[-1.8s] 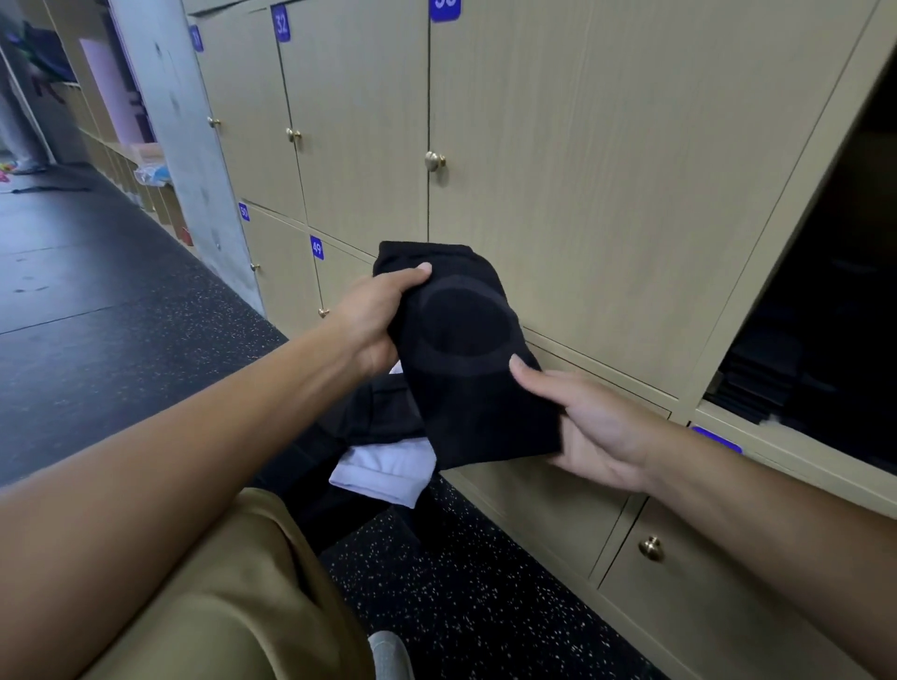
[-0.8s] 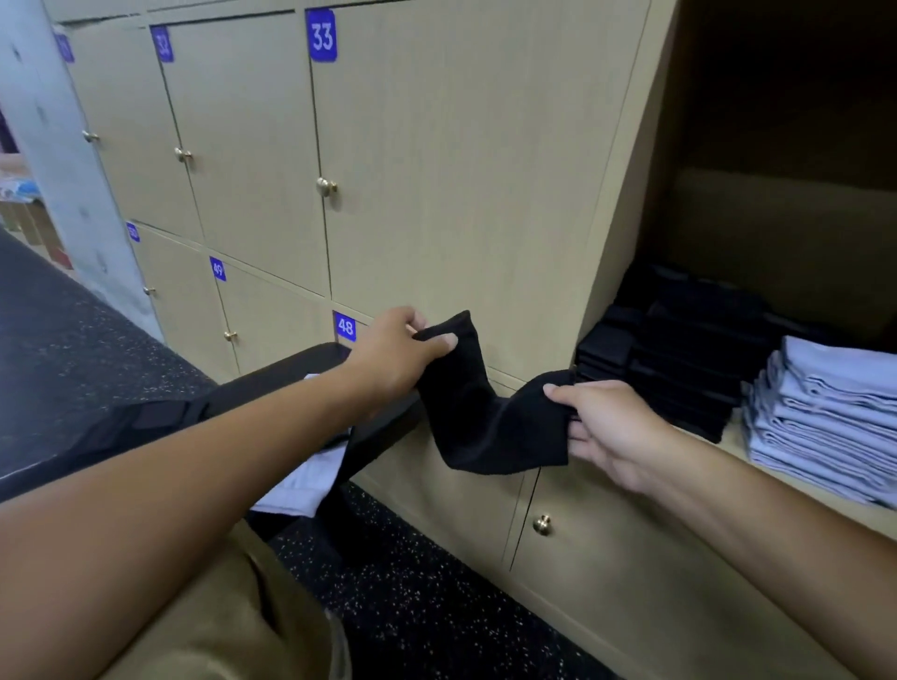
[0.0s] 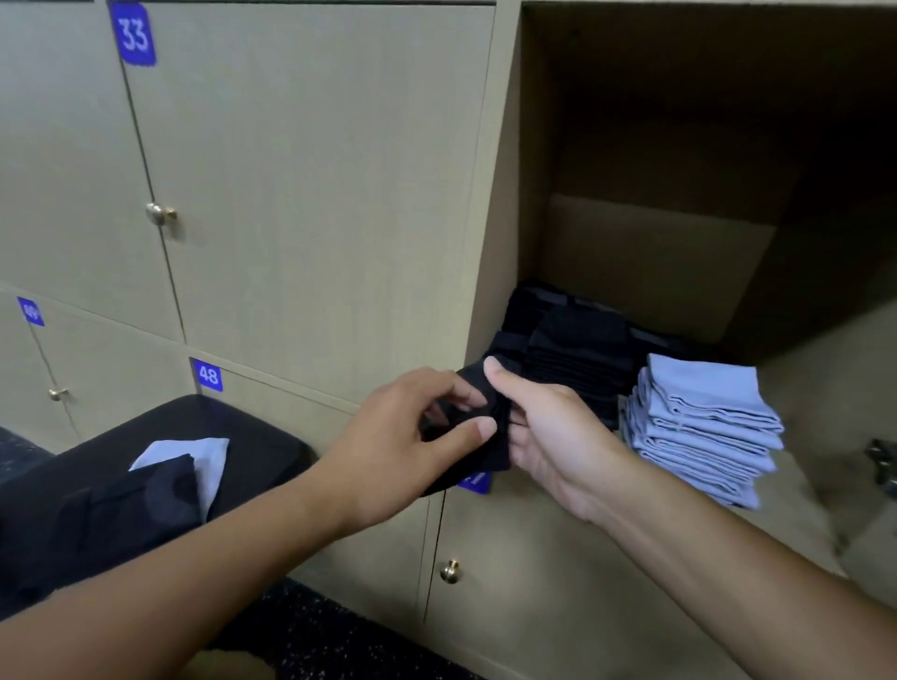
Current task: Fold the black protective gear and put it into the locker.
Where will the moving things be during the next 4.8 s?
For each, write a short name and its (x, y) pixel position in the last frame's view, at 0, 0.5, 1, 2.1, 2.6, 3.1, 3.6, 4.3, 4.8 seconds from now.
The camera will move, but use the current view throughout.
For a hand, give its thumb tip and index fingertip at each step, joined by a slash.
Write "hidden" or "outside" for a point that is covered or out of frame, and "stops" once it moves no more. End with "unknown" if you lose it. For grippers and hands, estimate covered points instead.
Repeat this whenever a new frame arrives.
black knee sleeve with grey ring: (474, 428) (522, 425) (549, 428) (619, 337) (607, 298) (590, 313) (590, 312) (578, 333) (578, 333)
left hand: (489, 419)/(487, 407) (479, 373)/(455, 368) (550, 376)/(537, 366) (575, 321)/(584, 311) (581, 294)/(578, 274) (570, 313)/(556, 298) (581, 316)/(573, 328) (432, 356)/(431, 361) (251, 414)/(248, 415)
right hand: (487, 370)/(462, 396) (551, 374)/(530, 372) (593, 379)/(585, 355) (671, 331)/(686, 323) (648, 310)/(656, 291) (626, 319)/(625, 318) (595, 318)/(594, 320) (531, 358)/(523, 338) (376, 420)/(371, 404)

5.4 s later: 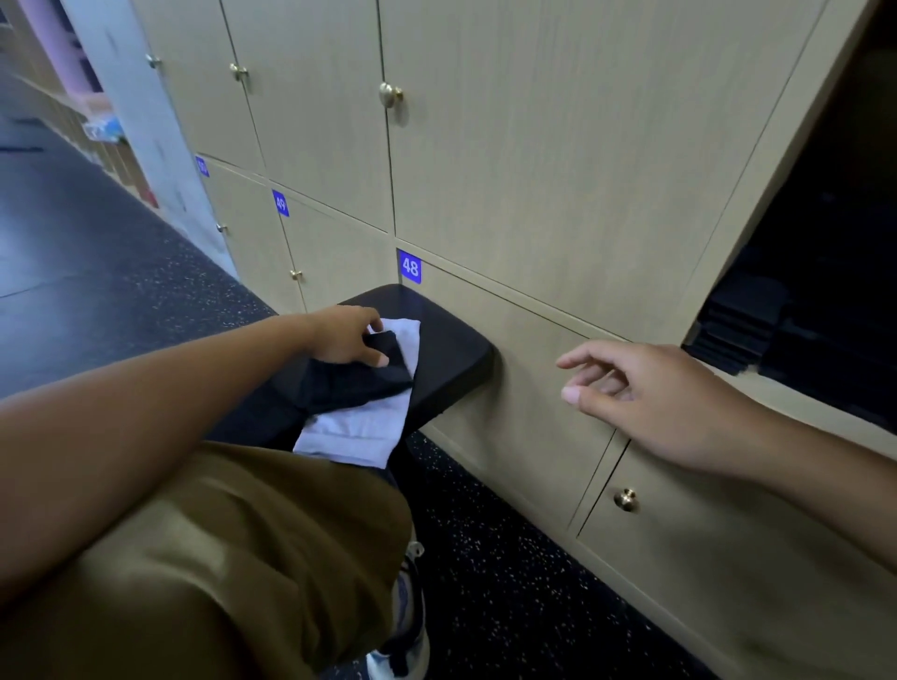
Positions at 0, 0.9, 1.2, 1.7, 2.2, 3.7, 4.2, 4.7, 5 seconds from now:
black knee sleeve with grey ring: (357, 373) (480, 305) (525, 300) (640, 291) (822, 328) outside outside outside outside
left hand: (383, 362)/(377, 330) (493, 272)/(458, 235) (530, 263)/(499, 242) (628, 236)/(576, 231) (777, 356)/(825, 296) outside outside/(887, 199) (820, 281)/(830, 267) (598, 320)/(592, 316)
right hand: (565, 387)/(553, 366) (589, 326)/(573, 309) (579, 328)/(577, 301) (682, 331)/(677, 291) (873, 268)/(888, 234) outside outside outside (746, 336)/(732, 319)

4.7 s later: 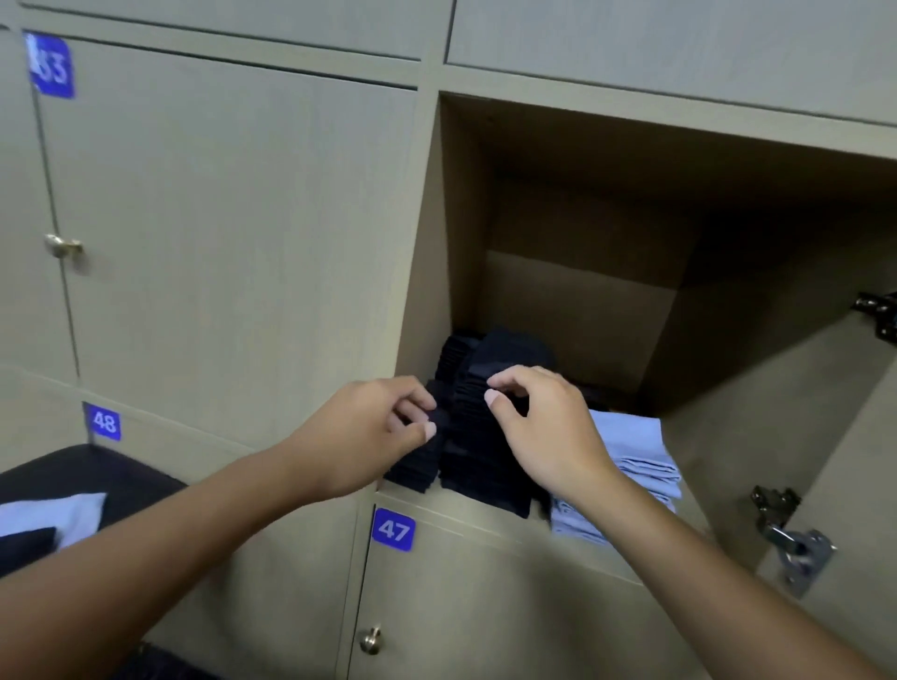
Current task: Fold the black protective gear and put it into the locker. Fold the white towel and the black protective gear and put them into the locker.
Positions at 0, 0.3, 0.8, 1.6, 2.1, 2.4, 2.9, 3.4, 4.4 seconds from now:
white cloth sleeve: (59, 515) (59, 515) outside (70, 606) (113, 581) (139, 587) (210, 500) (213, 493) (179, 580)
left hand: (431, 424)/(436, 413) (279, 478)/(275, 474) (73, 573)/(43, 572) (120, 497)/(110, 498) (170, 454)/(159, 460) (184, 457)/(175, 457) (259, 553)/(232, 486) (232, 475)/(234, 482) (227, 478)/(207, 479)
right hand: (491, 388)/(485, 384) (391, 474)/(384, 460) (253, 541)/(254, 513) (236, 516)/(241, 495) (203, 523)/(223, 473) (215, 527)/(225, 514) (267, 455)/(260, 457) (279, 460)/(267, 445) (246, 483)/(260, 522)

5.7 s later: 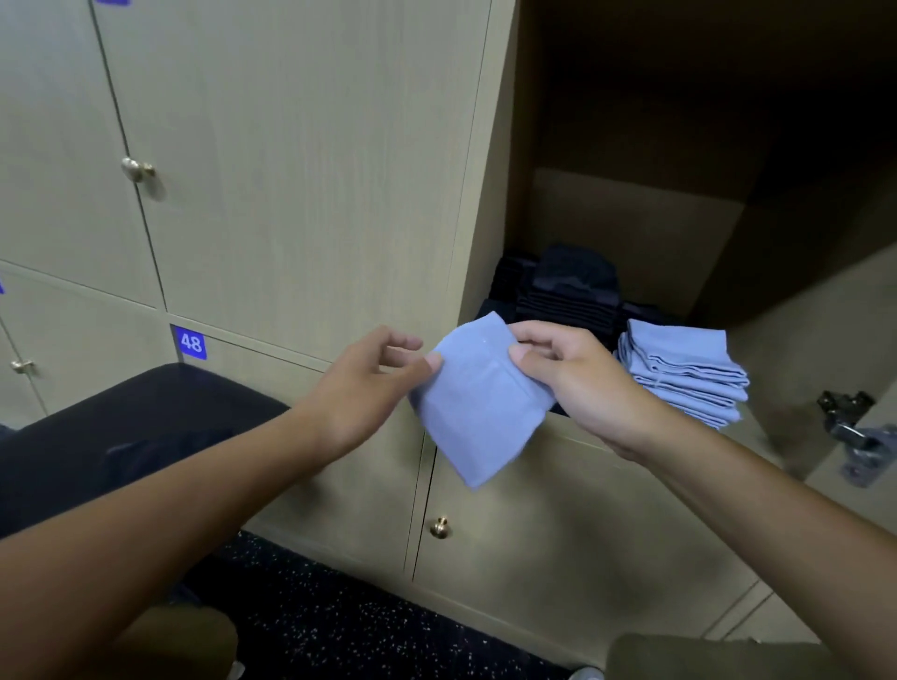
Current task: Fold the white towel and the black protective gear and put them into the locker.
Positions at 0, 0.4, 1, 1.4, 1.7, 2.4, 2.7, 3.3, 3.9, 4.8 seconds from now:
white cloth sleeve: (481, 398) (528, 381) (648, 319) (675, 320) (669, 338) (667, 340) (695, 340) stops
plain black sleeve: (161, 456) (161, 456) (161, 456) (161, 456) (161, 456) (161, 456) (161, 456) (161, 456) (161, 456) (324, 416)
left hand: (437, 353)/(426, 346) (495, 350)/(488, 353) (621, 307)/(635, 283) (670, 312)/(663, 295) (678, 329)/(663, 314) (677, 339)/(671, 324) (561, 347)/(554, 336) (262, 387)/(258, 380) (180, 464)/(179, 431) (313, 404)/(294, 370)
right hand: (516, 349)/(489, 345) (585, 315)/(566, 328) (711, 320)/(702, 306) (722, 330)/(724, 302) (715, 340)/(715, 328) (721, 317)/(704, 320) (611, 336)/(606, 328) (408, 407)/(407, 399) (308, 429)/(310, 417) (354, 407)/(348, 409)

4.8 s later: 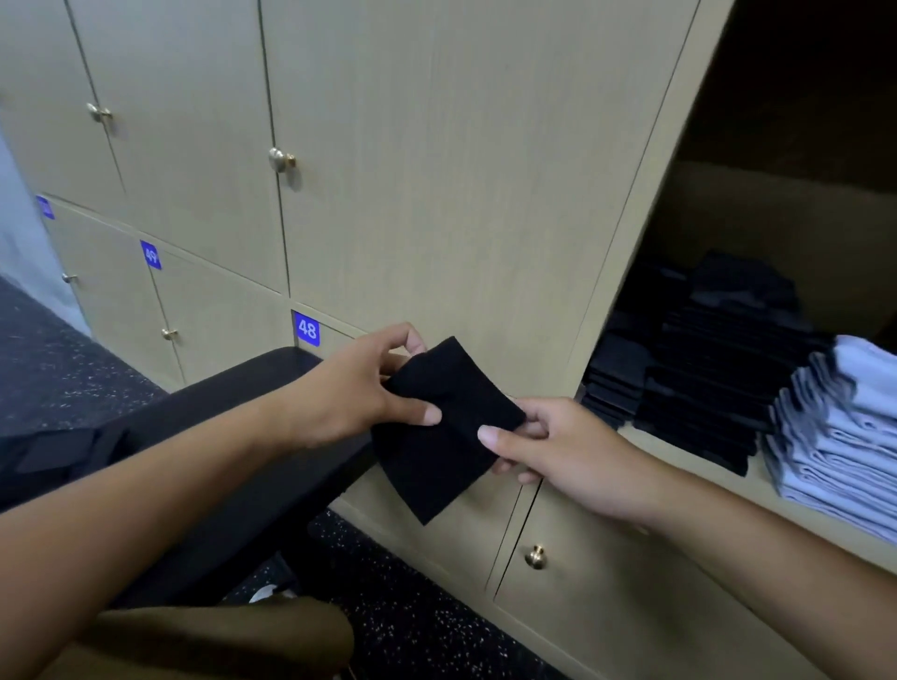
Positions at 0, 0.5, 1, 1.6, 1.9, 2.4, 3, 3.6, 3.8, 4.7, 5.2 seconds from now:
plain black sleeve: (443, 428) (539, 409) (683, 393) (748, 337) (803, 340) (792, 271) (750, 279) (733, 288) (737, 282) (717, 287) (726, 276)
left hand: (436, 415)/(418, 376) (521, 352)/(510, 362) (704, 308)/(680, 303) (740, 274)/(698, 285) (790, 328)/(776, 282) (791, 274)/(778, 253) (746, 281)/(742, 242) (738, 312)/(725, 259) (730, 298)/(728, 248) (724, 337)/(704, 284) (731, 327)/(722, 275)
right hand: (480, 426)/(470, 425) (592, 368)/(610, 410) (723, 326)/(697, 339) (836, 326)/(821, 304) outside (880, 293)/(882, 268) (808, 267)/(815, 259) (793, 283)/(808, 275) (802, 277)/(821, 262) (782, 300)/(762, 277) (768, 296)/(749, 293)

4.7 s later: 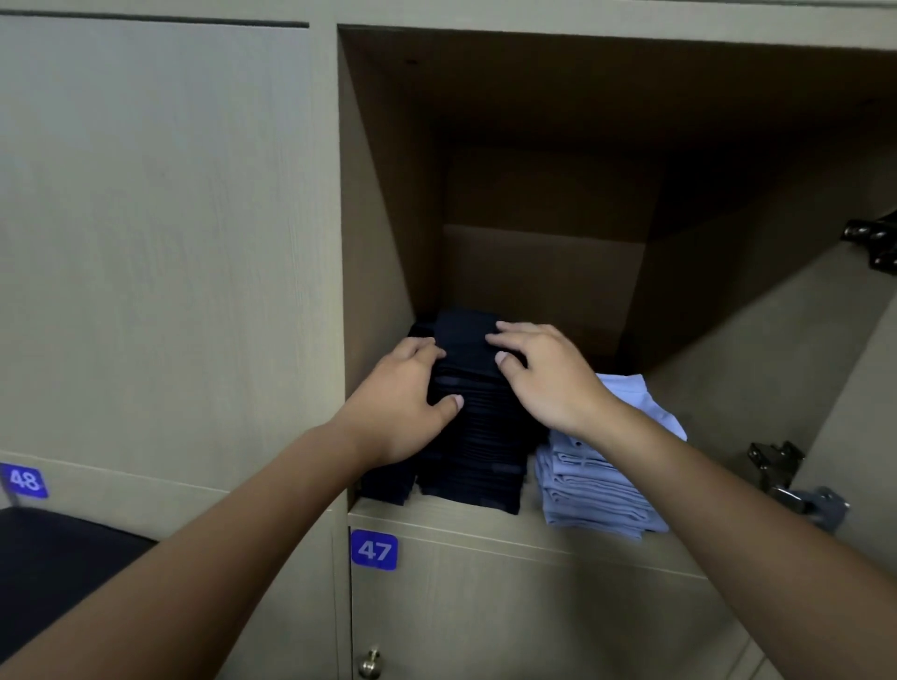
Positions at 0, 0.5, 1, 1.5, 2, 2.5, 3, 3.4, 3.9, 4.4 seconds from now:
small black wrist wrap: hidden hidden hidden outside outside outside outside (161, 679) (410, 503) (572, 368)
left hand: (460, 393)/(443, 345) (455, 387)/(445, 339) (247, 484)/(252, 472) outside outside outside outside outside (399, 612)/(377, 576) (483, 361)/(476, 323)
right hand: (500, 349)/(487, 330) (479, 352)/(477, 348) (385, 419)/(374, 401) (91, 650)/(78, 603) outside/(44, 639) (73, 679)/(64, 634) (71, 675)/(109, 636) (259, 590)/(247, 594) (478, 487)/(441, 471) (585, 340)/(558, 344)

